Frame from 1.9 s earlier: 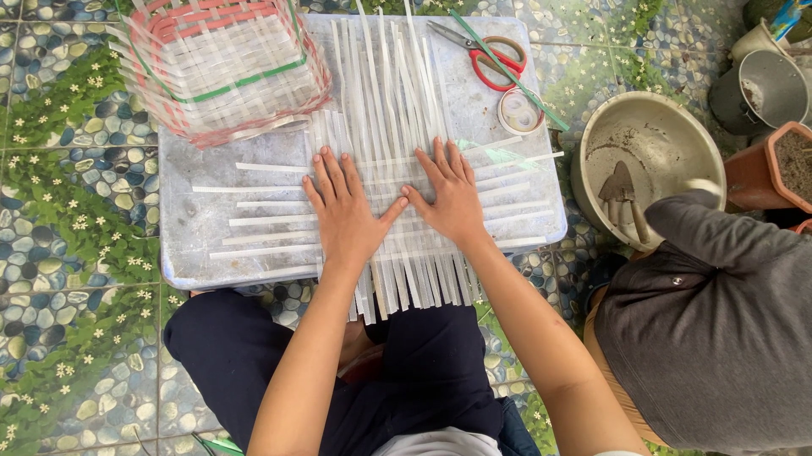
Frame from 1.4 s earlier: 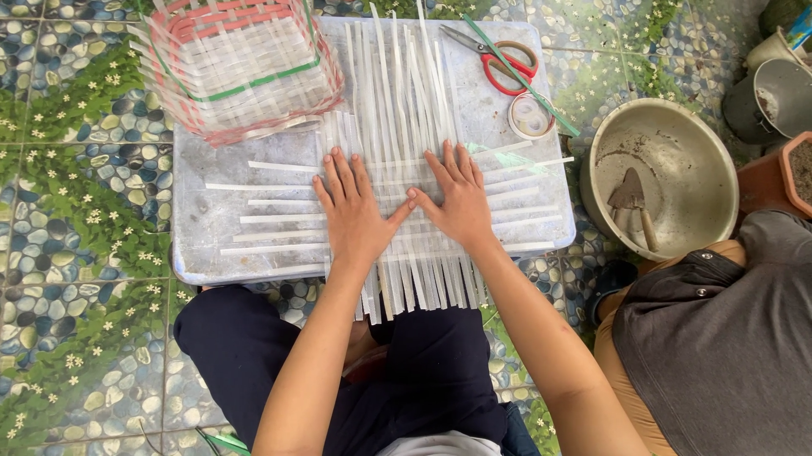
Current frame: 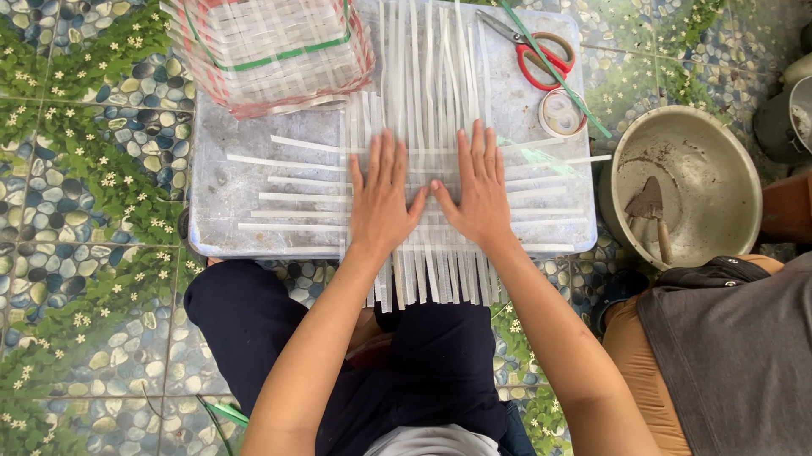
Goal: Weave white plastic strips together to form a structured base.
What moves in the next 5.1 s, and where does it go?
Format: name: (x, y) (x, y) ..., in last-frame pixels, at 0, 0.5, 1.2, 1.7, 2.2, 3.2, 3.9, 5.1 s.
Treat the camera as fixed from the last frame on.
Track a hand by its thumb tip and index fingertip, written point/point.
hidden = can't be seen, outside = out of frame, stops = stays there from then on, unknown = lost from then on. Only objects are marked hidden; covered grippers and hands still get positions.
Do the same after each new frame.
left hand: (426, 184)/(399, 136) (428, 186)/(402, 142) (430, 185)/(399, 142) (431, 186)/(401, 147) (436, 186)/(406, 149) (432, 163)/(404, 159) (432, 164)/(404, 160) (429, 165)/(398, 143)
right hand: (431, 182)/(456, 134) (431, 182)/(457, 137) (437, 178)/(456, 141) (438, 176)/(456, 149) (441, 159)/(465, 151) (443, 160)/(466, 157) (441, 161)/(465, 158) (439, 161)/(460, 152)

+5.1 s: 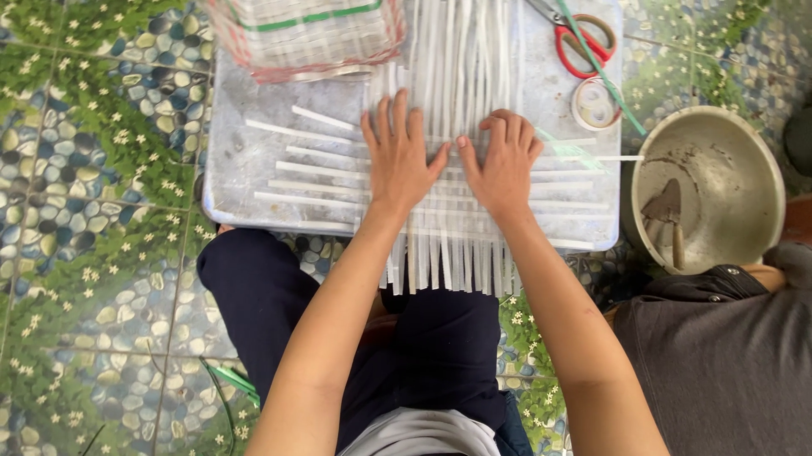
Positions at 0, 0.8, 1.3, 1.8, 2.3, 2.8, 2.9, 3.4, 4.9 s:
left hand: (449, 143)/(419, 117) (448, 139)/(410, 97) (451, 138)/(414, 95) (446, 140)/(423, 100) (444, 140)/(424, 98) (448, 138)/(430, 95) (450, 138)/(429, 87) (449, 138)/(432, 94) (450, 136)/(428, 94)
right hand: (459, 139)/(482, 131) (459, 141)/(499, 99) (459, 141)/(498, 99) (458, 139)/(497, 97) (455, 141)/(483, 98) (457, 141)/(481, 101) (456, 140)/(492, 95) stops

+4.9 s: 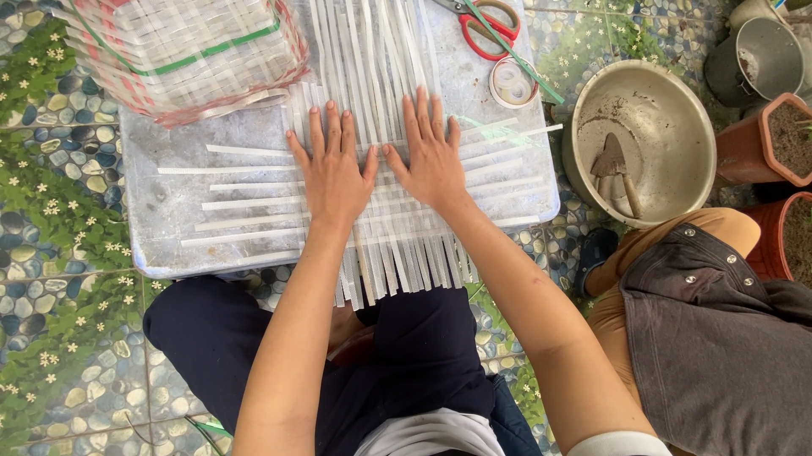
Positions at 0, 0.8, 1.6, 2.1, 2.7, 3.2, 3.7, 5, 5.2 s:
left hand: (376, 145)/(346, 108) (365, 143)/(348, 104) (364, 138)/(360, 100) (365, 134)/(354, 98) (360, 132)/(359, 106) (362, 131)/(351, 104) (365, 134)/(347, 101) stops
right hand: (385, 145)/(407, 96) (383, 145)/(394, 103) (372, 138)/(372, 99) (370, 134)/(373, 92) (380, 125)/(384, 105) (382, 122)/(385, 103) (382, 124)/(386, 105) (378, 128)/(387, 91) (378, 128)/(383, 97)

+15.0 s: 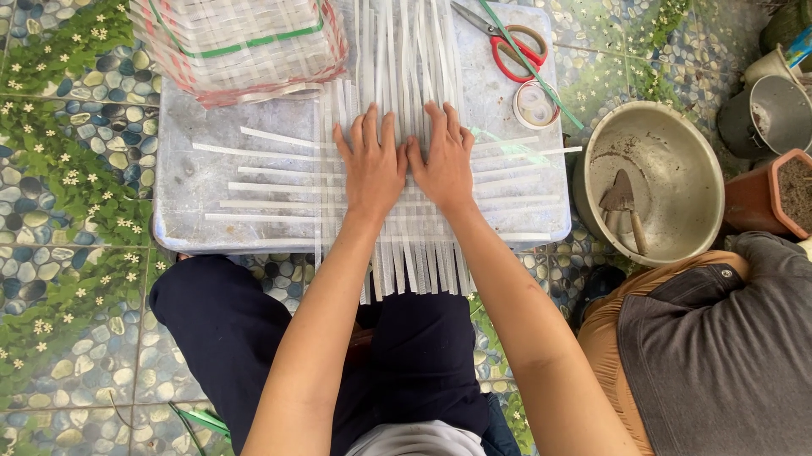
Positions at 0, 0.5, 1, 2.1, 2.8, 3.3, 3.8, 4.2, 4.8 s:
left hand: (403, 147)/(393, 117) (403, 147)/(392, 121) (403, 145)/(392, 129) (399, 143)/(389, 124) (403, 142)/(391, 125) (405, 140)/(395, 124) (405, 143)/(395, 125) (401, 138)/(392, 107) (396, 134)/(388, 92)
right hand: (411, 140)/(427, 107) (412, 141)/(420, 113) (413, 139)/(425, 111) (369, 240)/(328, 219) outside/(268, 403) (312, 354)/(291, 325) (406, 113)/(405, 99) (413, 138)/(426, 98) (408, 137)/(428, 94)

